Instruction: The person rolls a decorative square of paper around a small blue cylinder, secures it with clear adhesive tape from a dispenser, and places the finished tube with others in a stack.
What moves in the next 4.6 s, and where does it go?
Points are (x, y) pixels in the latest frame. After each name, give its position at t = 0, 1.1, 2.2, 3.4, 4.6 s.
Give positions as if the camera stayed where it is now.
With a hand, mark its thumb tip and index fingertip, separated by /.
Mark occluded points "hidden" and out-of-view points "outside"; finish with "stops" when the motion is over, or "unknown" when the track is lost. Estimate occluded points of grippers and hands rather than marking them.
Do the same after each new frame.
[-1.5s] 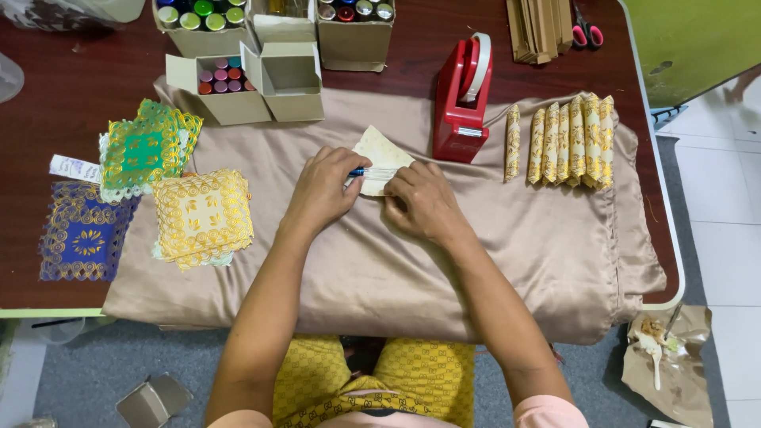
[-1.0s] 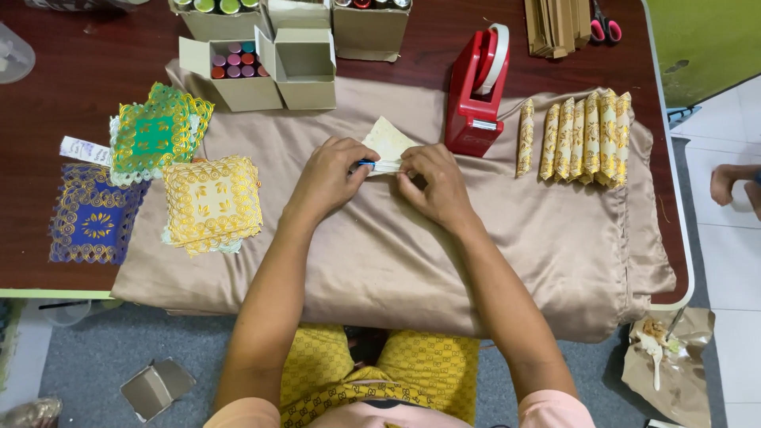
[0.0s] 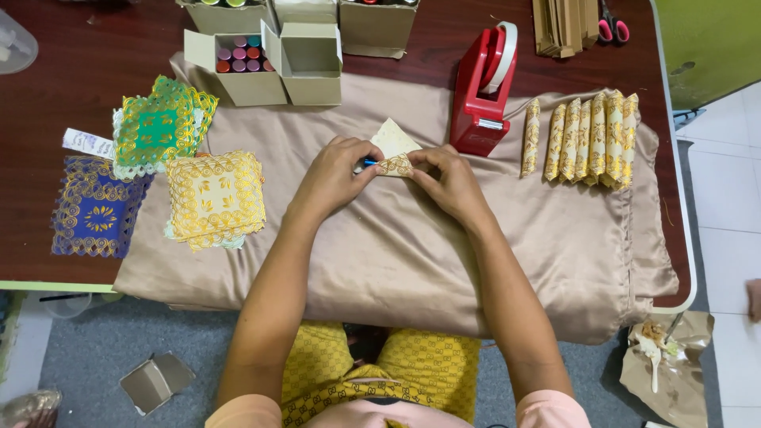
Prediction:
left hand: (378, 172)/(379, 164) (374, 176)/(374, 168) (353, 162)/(367, 159) (379, 174)/(387, 167) (383, 179)/(386, 155)
right hand: (413, 176)/(409, 161) (419, 179)/(412, 168) (412, 178)/(408, 165) (402, 189)/(405, 182) (391, 181)/(394, 168)

